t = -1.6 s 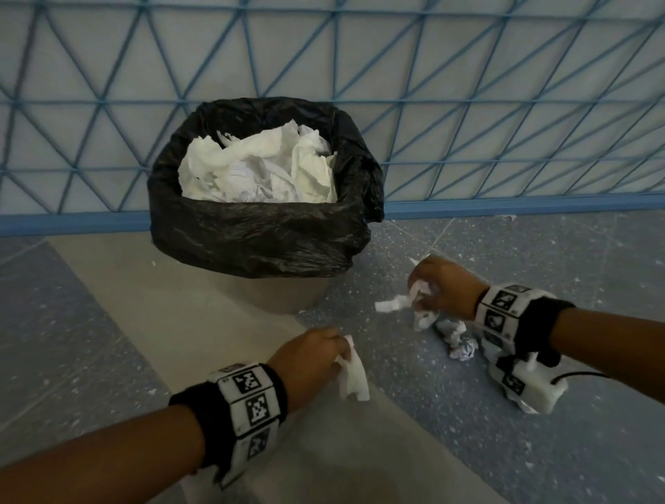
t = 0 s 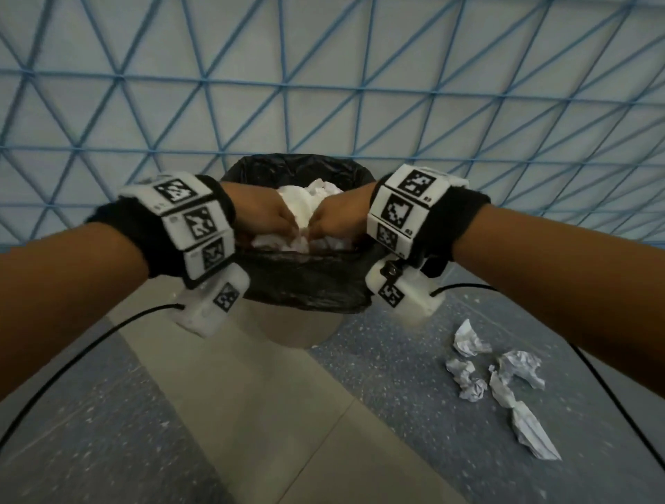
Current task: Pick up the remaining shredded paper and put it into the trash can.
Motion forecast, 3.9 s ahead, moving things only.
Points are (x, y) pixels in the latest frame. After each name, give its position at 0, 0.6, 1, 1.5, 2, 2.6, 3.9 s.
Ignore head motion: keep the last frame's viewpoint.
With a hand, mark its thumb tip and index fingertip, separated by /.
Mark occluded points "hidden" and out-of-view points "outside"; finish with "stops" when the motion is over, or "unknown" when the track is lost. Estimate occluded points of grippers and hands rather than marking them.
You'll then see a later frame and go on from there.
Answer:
small bunch of crumpled white paper: (468, 361) (468, 361) (468, 361) (457, 367) (474, 331) hidden hidden
larger bunch of crumpled white paper: (522, 400) (522, 400) (522, 400) (495, 388) (496, 203) (279, 203) hidden
left hand: (297, 230)/(296, 239) (464, 273)/(491, 259) (478, 396)/(495, 353) (471, 385)/(469, 373) (461, 334)/(462, 327) (278, 228)/(279, 223) (303, 243)/(293, 246)
right hand: (315, 235)/(319, 233) (452, 285)/(441, 269) (548, 449)/(491, 367) (496, 392)/(483, 373) (474, 230)/(480, 209) (276, 239)/(261, 175) (292, 242)/(304, 246)

